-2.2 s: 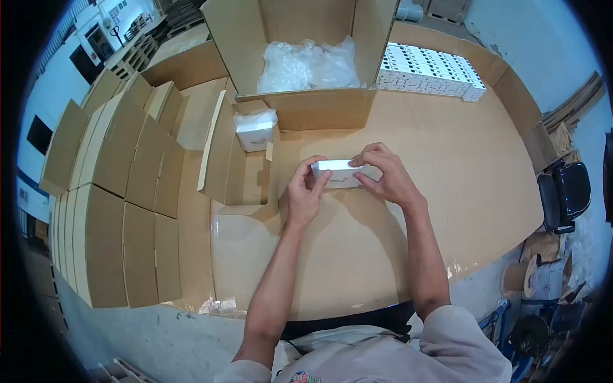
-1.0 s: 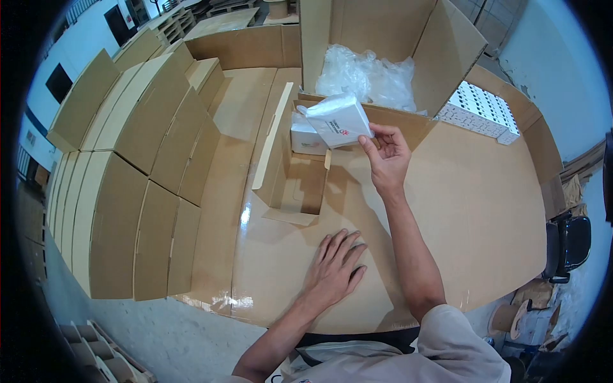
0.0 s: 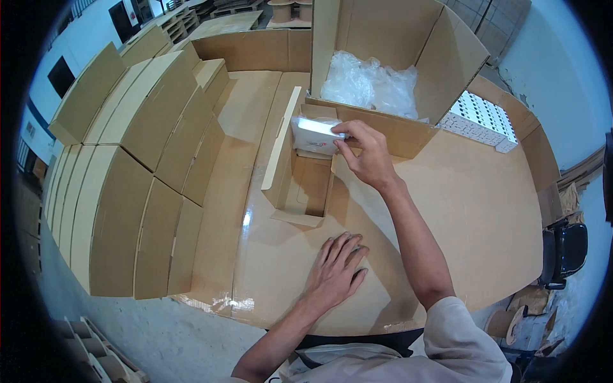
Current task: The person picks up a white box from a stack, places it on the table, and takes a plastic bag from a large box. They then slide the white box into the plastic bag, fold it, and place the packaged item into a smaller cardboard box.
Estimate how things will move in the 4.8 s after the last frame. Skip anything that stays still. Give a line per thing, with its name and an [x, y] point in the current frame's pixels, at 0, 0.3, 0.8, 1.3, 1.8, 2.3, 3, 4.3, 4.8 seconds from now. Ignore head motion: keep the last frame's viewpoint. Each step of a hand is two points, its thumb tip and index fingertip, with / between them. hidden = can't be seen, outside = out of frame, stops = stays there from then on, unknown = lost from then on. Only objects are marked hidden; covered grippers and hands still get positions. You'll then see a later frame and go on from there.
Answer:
white box wrapped in plastic: [317, 136] [314, 140] [313, 146] [314, 149] [310, 145] stops
white box with red logo: [505, 146] [505, 146] [505, 146] [505, 146] [505, 146] [505, 146] [507, 149] [416, 179] [393, 167]
left hand: [364, 272]/[365, 250] [364, 271]/[365, 250] [365, 271]/[365, 251] [366, 270]/[367, 250] [395, 222]/[395, 198] [403, 194]/[402, 174] [401, 195]/[402, 174] [383, 179]/[382, 172] [378, 174]/[375, 161]
right hand: [338, 142]/[336, 130] [335, 145]/[332, 137] [328, 150]/[328, 144] [334, 153]/[332, 132] [441, 184]/[446, 166] [499, 169]/[508, 155] [512, 157]/[516, 145] [424, 181]/[430, 174] [407, 185]/[410, 172]

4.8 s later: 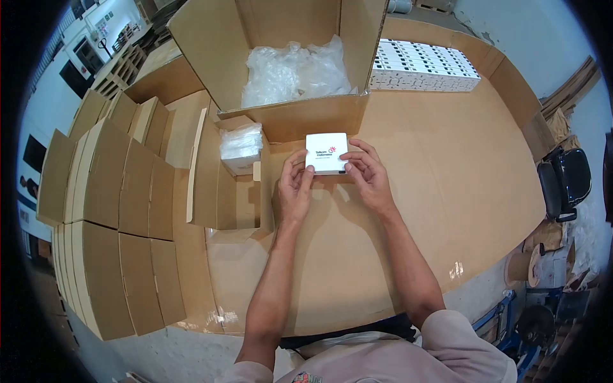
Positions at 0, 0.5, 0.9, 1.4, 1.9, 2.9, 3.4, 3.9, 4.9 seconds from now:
clear plastic bag: hidden hidden hidden hidden [268, 57] [278, 33] [317, 154] [329, 198] [328, 189]
left hand: [311, 166]/[306, 152] [309, 174]/[302, 160] [311, 175]/[305, 162] [305, 176]/[296, 161] [282, 71]/[266, 58] [278, 35]/[249, 21] [311, 151]/[284, 130] [325, 195]/[308, 177] [312, 191]/[316, 190]
right hand: [346, 168]/[345, 153] [347, 169]/[354, 146] [347, 171]/[351, 149] [365, 168]/[368, 147] [366, 167]/[365, 152] [365, 166]/[365, 152] [367, 169]/[371, 157] [346, 202]/[349, 200] [360, 183]/[355, 176]

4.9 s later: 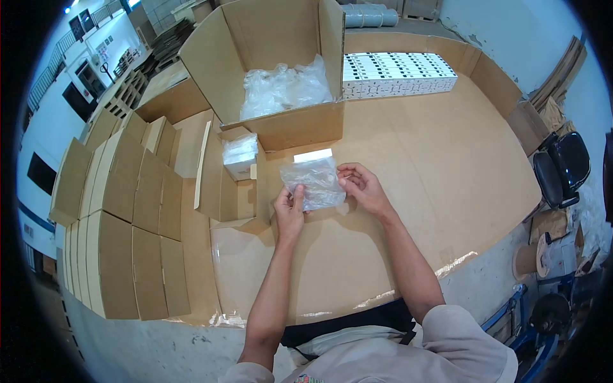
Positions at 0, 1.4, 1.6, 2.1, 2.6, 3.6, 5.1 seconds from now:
clear plastic bag: [314, 184] [312, 183] [314, 181] [317, 178] [322, 178] [321, 197] [318, 201]
left hand: [301, 186]/[305, 186] [301, 186]/[296, 189] [300, 186]/[294, 189] [286, 183]/[290, 189] [295, 185]/[297, 188] [288, 184]/[290, 183] [323, 196]/[316, 186]
right hand: [341, 175]/[337, 171] [330, 184]/[337, 186] [333, 182]/[338, 185] [339, 178]/[343, 181] [341, 176]/[345, 180] [342, 172]/[340, 180] [326, 189]/[326, 178]

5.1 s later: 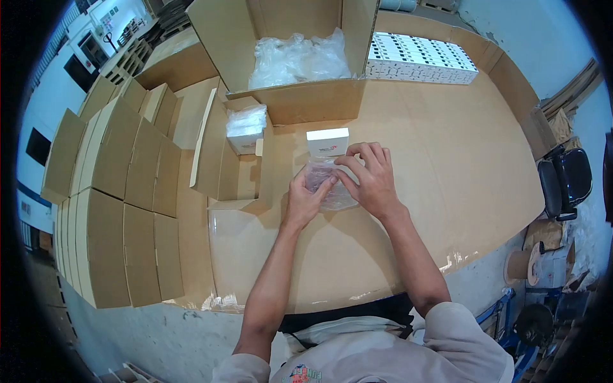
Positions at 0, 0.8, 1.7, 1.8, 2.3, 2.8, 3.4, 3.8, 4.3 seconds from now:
white box with red logo: [328, 142] [328, 142] [328, 142] [328, 142] [337, 134] [347, 120] [343, 142] [339, 153] [328, 158]
clear plastic bag: [330, 185] [324, 178] [334, 175] [333, 173] [333, 176] [334, 178] [334, 180] [334, 174] [323, 170]
left hand: [336, 179]/[328, 167] [341, 186]/[332, 175] [339, 185]/[329, 171] [339, 184]/[328, 170] [338, 185]/[327, 170] [338, 185]/[325, 169] [334, 182]/[324, 168] [333, 175]/[327, 164] [316, 163]/[315, 160]
right hand: [341, 173]/[343, 161] [331, 174]/[333, 169] [355, 138]/[352, 121] [347, 147]/[343, 128] [355, 139]/[356, 125] [370, 133]/[376, 126] [367, 141]/[373, 131] [360, 148]/[363, 139] [343, 162]/[346, 143]

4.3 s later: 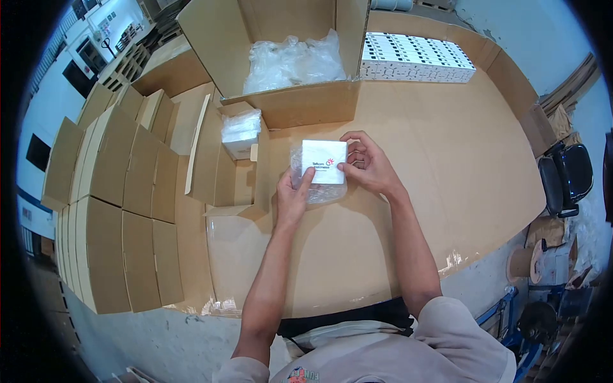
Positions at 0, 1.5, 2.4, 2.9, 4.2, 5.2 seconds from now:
left hand: [311, 167]/[311, 164] [306, 169]/[301, 157] [293, 162]/[301, 165] [294, 162]/[301, 164] [297, 162]/[285, 152] [320, 170]/[307, 157]
right hand: [339, 166]/[341, 146] [337, 167]/[333, 153] [339, 157]/[338, 158] [338, 151]/[337, 153] [336, 172]/[330, 158] [339, 173]/[334, 150]

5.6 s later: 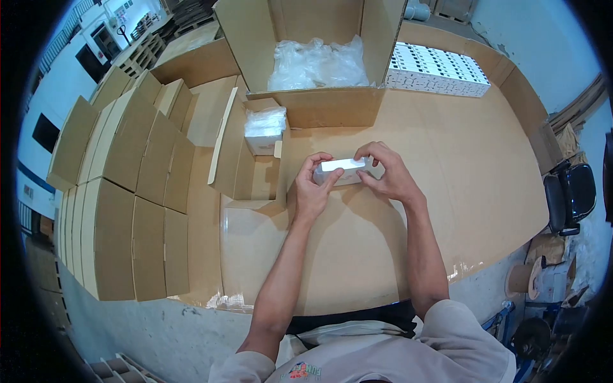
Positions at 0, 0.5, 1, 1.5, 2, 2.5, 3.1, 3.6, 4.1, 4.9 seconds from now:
white box with red logo: [344, 171] [342, 171] [340, 144] [271, 116] [265, 126] [260, 128] [264, 142] [269, 149] stops
clear plastic bag: [342, 171] [339, 172] [334, 143] [267, 115] [261, 124] [257, 127] [262, 141] [268, 147] stops
left hand: [341, 170]/[330, 156] [346, 187]/[312, 154] [334, 264]/[324, 241] [330, 259]/[322, 239] stops
right hand: [361, 175]/[359, 158] [360, 173]/[358, 160] [355, 152]/[358, 139] [291, 127]/[297, 109] [283, 131]/[284, 118] [277, 132]/[273, 121] [275, 142]/[272, 135] [285, 147]/[287, 131] [292, 146]/[295, 132] [409, 98]/[413, 84]

